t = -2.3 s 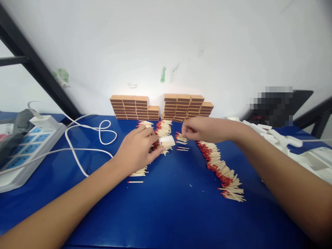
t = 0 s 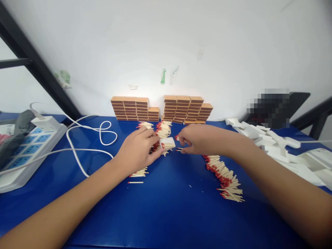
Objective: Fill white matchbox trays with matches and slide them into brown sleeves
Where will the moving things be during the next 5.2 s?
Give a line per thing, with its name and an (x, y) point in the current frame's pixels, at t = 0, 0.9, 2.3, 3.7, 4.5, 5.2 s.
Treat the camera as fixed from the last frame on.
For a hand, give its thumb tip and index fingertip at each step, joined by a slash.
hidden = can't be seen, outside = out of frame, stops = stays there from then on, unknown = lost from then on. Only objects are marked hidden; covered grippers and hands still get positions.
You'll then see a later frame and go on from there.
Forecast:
right hand: (185, 148)/(187, 148) (176, 143)/(177, 146) (179, 145)/(179, 146) (187, 143)/(187, 145) (186, 141)/(186, 143) (187, 144)/(187, 145)

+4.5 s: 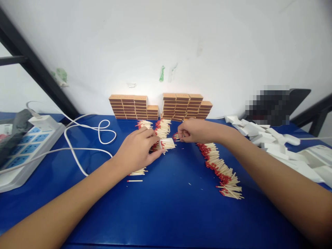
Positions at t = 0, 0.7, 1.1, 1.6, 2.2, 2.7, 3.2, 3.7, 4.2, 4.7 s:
right hand: (185, 139)/(185, 141) (186, 142)/(186, 143) (188, 142)/(188, 141) (175, 145)/(176, 145) (184, 137)/(185, 139) (183, 139)/(184, 139) (178, 139)/(177, 141) (187, 140)/(186, 142) (181, 139)/(182, 139) (185, 138)/(186, 140)

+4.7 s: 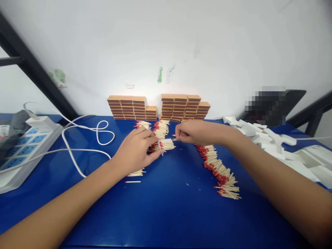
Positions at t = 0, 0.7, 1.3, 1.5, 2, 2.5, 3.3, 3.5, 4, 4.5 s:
right hand: (183, 138)/(184, 141) (181, 142)/(181, 145) (180, 141)/(185, 143) (172, 140)/(176, 142) (182, 133)/(183, 134) (186, 138)/(188, 139) (176, 139)/(181, 140) (178, 139)/(182, 140) (168, 140)/(171, 143) (179, 136)/(182, 137)

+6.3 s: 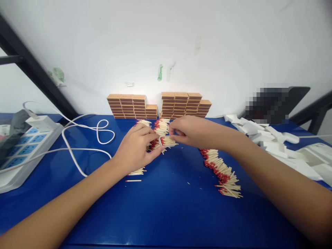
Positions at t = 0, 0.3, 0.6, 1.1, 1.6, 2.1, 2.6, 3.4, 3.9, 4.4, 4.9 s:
right hand: (176, 137)/(178, 140) (181, 131)/(183, 132) (183, 133)/(184, 134) (192, 134)/(193, 134) (193, 133)/(193, 135) (191, 135)/(192, 136) (181, 137)/(194, 137) (179, 142)/(179, 143) (179, 132)/(182, 134) (185, 133)/(186, 134) (177, 133)/(184, 136)

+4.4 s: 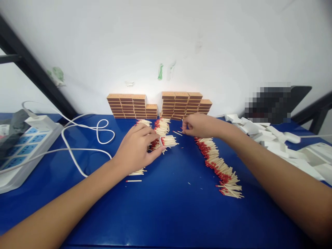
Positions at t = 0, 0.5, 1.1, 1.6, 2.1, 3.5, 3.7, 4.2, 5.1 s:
left hand: (165, 147)/(161, 140) (164, 146)/(161, 140) (165, 146)/(161, 140) (166, 147)/(163, 141) (166, 146)/(164, 141) (167, 148)/(166, 141) stops
right hand: (186, 133)/(187, 133) (178, 133)/(184, 135) (177, 134)/(179, 137) (175, 138)/(177, 140) (179, 126)/(185, 128) (176, 132)/(179, 134) (173, 126)/(175, 128) (174, 129)/(169, 130) (182, 130)/(184, 132)

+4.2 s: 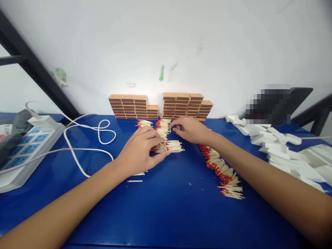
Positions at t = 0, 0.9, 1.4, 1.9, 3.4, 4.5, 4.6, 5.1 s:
white matchbox tray: (173, 146) (172, 144) (172, 144) (173, 146) (173, 145) (179, 158) stops
red-tipped matchstick: hidden (178, 128) (173, 138) hidden hidden hidden hidden hidden
left hand: (170, 152)/(166, 147) (169, 151)/(166, 144) (169, 150)/(166, 142) (170, 150)/(167, 145) (169, 151)/(166, 145) (177, 163)/(172, 155) (178, 166)/(171, 157) (177, 166)/(174, 156)
right hand: (175, 130)/(170, 131) (183, 131)/(185, 133) (182, 138)/(183, 141) (177, 138)/(177, 141) (182, 129)/(183, 133) (191, 141)/(197, 145) (192, 149)/(195, 150) (194, 167)/(197, 163)

